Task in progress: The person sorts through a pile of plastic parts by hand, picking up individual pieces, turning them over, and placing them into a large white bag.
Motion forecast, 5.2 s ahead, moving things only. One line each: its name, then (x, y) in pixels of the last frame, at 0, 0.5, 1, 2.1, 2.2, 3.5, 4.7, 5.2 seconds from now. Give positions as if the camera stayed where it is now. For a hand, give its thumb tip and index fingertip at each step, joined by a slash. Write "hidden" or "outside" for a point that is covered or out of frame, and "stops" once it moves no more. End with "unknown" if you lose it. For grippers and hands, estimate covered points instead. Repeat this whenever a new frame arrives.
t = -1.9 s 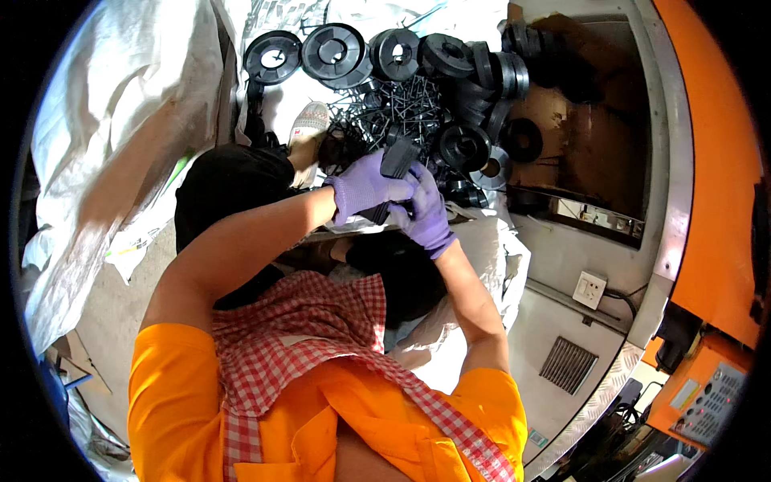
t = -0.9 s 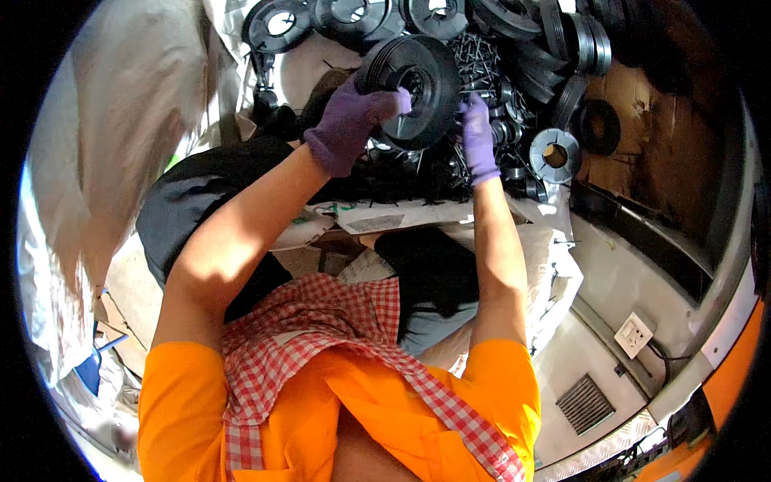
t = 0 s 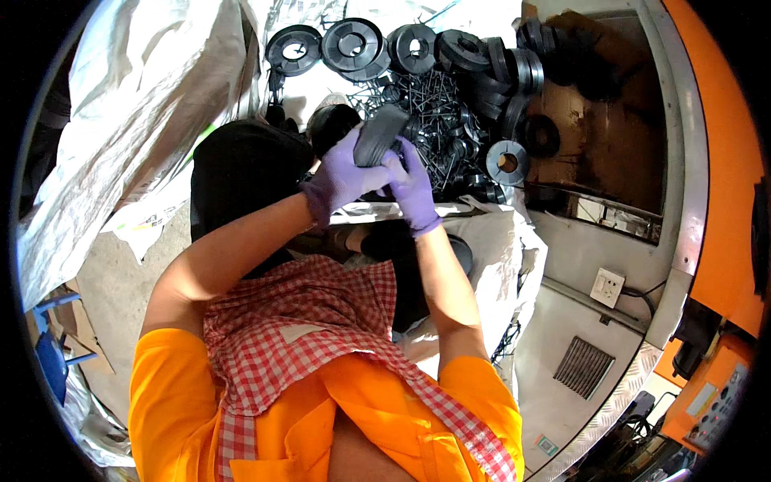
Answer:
black ribbed plastic spool: (379, 142) (386, 151) (359, 137) (345, 132) stops
black ribbed plastic spool: (413, 48) (413, 48) (413, 48) (296, 59) (292, 52) (372, 170) (372, 157) (369, 166)
left hand: (389, 174)/(393, 135) (390, 181)/(387, 152) (366, 145)/(347, 128) (336, 72)/(297, 49) (335, 72)/(296, 48) (380, 189)/(382, 154) (383, 182)/(372, 145) (378, 183)/(375, 157)
right hand: (385, 156)/(386, 146) (391, 165)/(372, 173) (404, 131)/(408, 127) (403, 141)/(418, 140) (407, 138)/(420, 137) (367, 204)/(384, 162) (374, 174)/(395, 149) (366, 192)/(385, 155)

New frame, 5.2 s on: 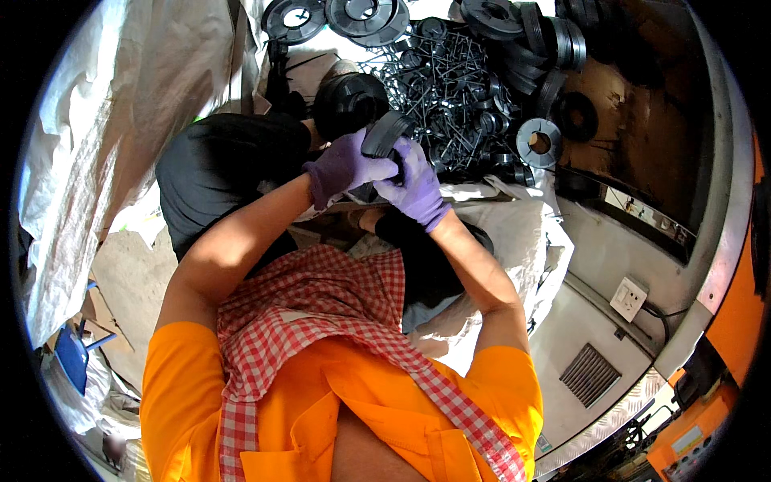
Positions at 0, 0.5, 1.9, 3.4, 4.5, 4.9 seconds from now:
black ribbed plastic spool: (384, 145) (388, 133) (308, 104) (395, 104) stops
black ribbed plastic spool: (538, 142) (538, 142) (538, 142) (435, 149) (402, 129) (406, 149)
left hand: (391, 169)/(389, 136) (393, 169)/(390, 136) (354, 118)/(343, 89) (419, 191)/(413, 138) (411, 187)/(406, 156) (392, 221)/(391, 157)
right hand: (378, 177)/(400, 135) (381, 165)/(395, 137) (494, 134)/(507, 127) (415, 153)/(428, 152) (428, 160)/(421, 154) (414, 193)/(420, 159)

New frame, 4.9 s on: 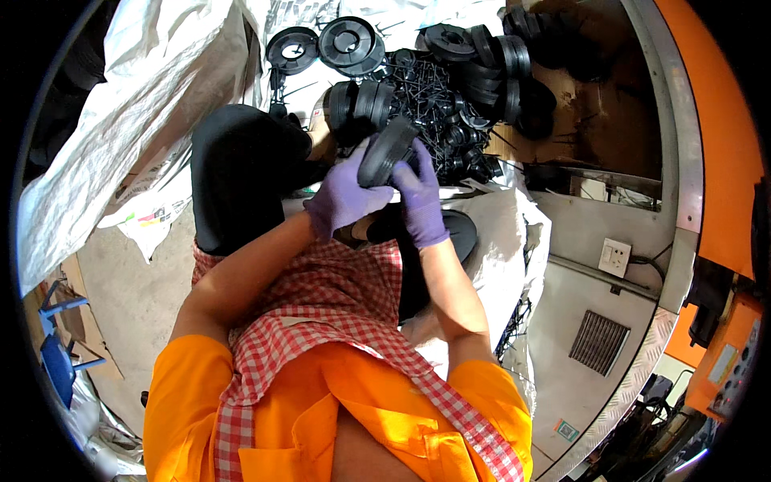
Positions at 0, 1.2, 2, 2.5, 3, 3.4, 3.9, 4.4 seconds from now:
black ribbed plastic spool: (341, 106) (340, 106) (393, 62) hidden hidden hidden hidden hidden
black ribbed plastic spool: (365, 105) (363, 121) (421, 79) hidden hidden hidden hidden hidden
black ribbed plastic spool: (383, 105) hidden (447, 106) hidden hidden hidden hidden hidden
black ribbed plastic spool: (388, 153) (430, 170) (467, 160) hidden hidden hidden hidden hidden
left hand: (384, 190)/(379, 140) (370, 117)/(373, 89) (406, 137)/(371, 45) unknown
right hand: (399, 166)/(402, 144) (419, 160)/(419, 134) (380, 109)/(373, 102) (54, 163)/(50, 138) (348, 194)/(350, 182) (395, 128)/(407, 111) (412, 95)/(422, 67) (409, 105)/(418, 80)

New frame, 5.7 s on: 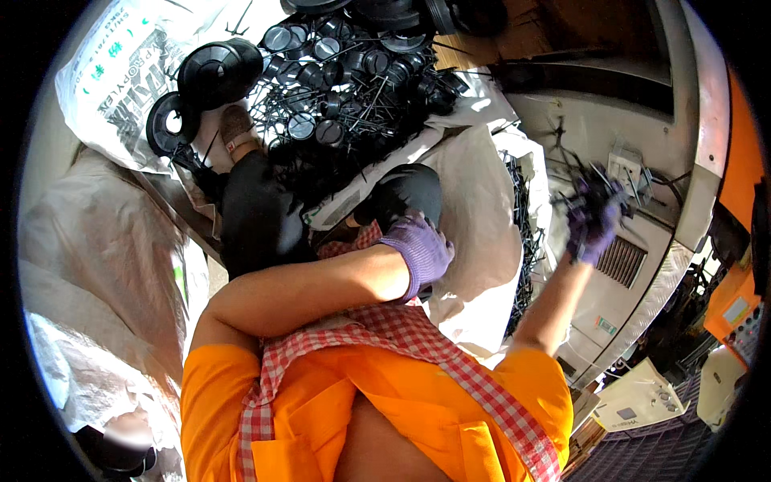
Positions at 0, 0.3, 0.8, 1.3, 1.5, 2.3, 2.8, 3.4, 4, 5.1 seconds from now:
bunch of black plastic sprues: (593, 195) (528, 256) hidden hidden hidden hidden hidden hidden hidden hidden
bunch of black plastic sprues: hidden hidden hidden hidden (376, 105) (410, 88) (426, 94) (535, 229) (531, 293) hidden
left hand: (428, 259)/(442, 241) (429, 264)/(441, 245) (440, 282)/(443, 260) (448, 232)/(444, 202) (443, 226)/(438, 196) (445, 258)/(441, 240) (424, 210)/(425, 192) (540, 236)/(552, 204) (439, 315)/(431, 294) (257, 25)/(248, 20)
right hand: (602, 201)/(597, 167) (523, 267)/(536, 238) (397, 128)/(407, 72) (358, 146)/(359, 111) (361, 138)/(356, 105) (400, 90)/(409, 82) (457, 76)/(456, 66) (562, 239)/(562, 218) (521, 306)/(531, 284) outside

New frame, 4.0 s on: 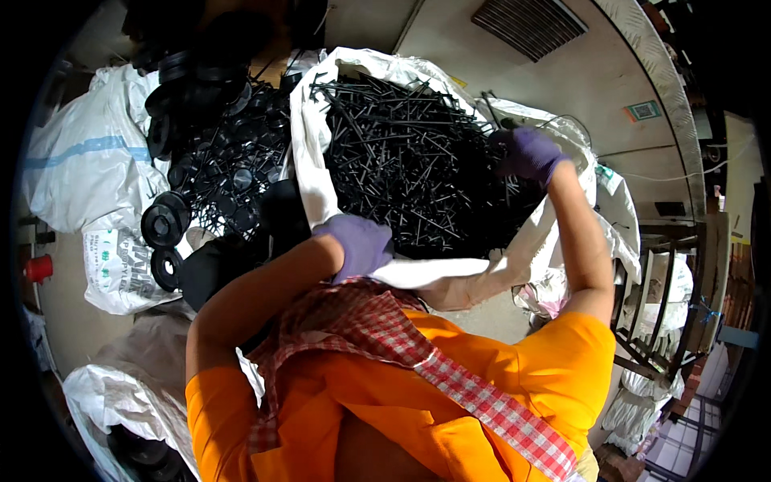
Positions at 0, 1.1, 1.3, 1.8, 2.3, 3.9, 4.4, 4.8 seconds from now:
small black plastic cap: hidden (151, 187) (149, 169) (148, 152) (148, 151) (151, 151) (140, 147) hidden
black ribbed plastic spool: hidden (136, 64) (138, 63) (182, 56) (186, 76) hidden hidden hidden
black ribbed plastic spool: hidden hidden hidden hidden hidden (230, 90) (221, 121) hidden
left hand: (390, 257)/(375, 243) (152, 185)/(150, 186) (148, 168)/(140, 165) (147, 152)/(137, 153) (151, 154)/(140, 152) (151, 153)/(149, 150) (146, 142)/(145, 142) (200, 148)/(199, 145)
right hand: (503, 175)/(493, 143) (193, 50)/(188, 42) (162, 55)/(150, 43) (200, 74)/(196, 58) (157, 37)/(161, 22) (237, 103)/(232, 93) (212, 86)/(218, 69) (223, 145)/(222, 126)

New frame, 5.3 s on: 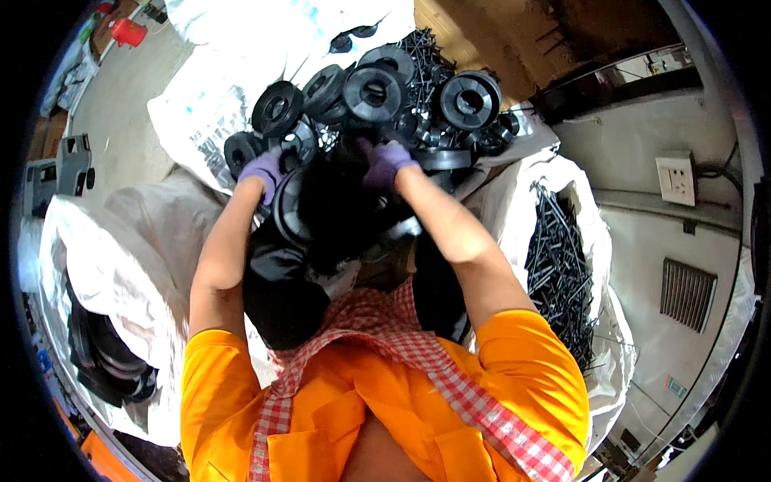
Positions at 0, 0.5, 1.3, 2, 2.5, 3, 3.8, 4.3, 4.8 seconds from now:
black ribbed plastic spool: hidden (367, 160) (267, 142) (343, 236) (350, 311) (347, 331) (355, 300) (98, 368) hidden
black ribbed plastic spool: hidden hidden hidden hidden (321, 250) (321, 250) (321, 250) (343, 209) (299, 251)
left hand: (297, 166)/(288, 149) (356, 190)/(357, 153) (269, 142)/(283, 138) (354, 264)/(344, 226) (360, 319)/(364, 305) (346, 305)/(353, 301) (350, 333)/(339, 312) (98, 373)/(76, 368) (307, 267)/(307, 253)
right hand: (376, 173)/(372, 146) (361, 184)/(388, 148) (434, 125)/(439, 115) (365, 230)/(365, 209) (371, 322)/(352, 315) (361, 332)/(343, 333) (344, 300)/(336, 283) (350, 247)/(353, 209) (287, 201)/(288, 183)

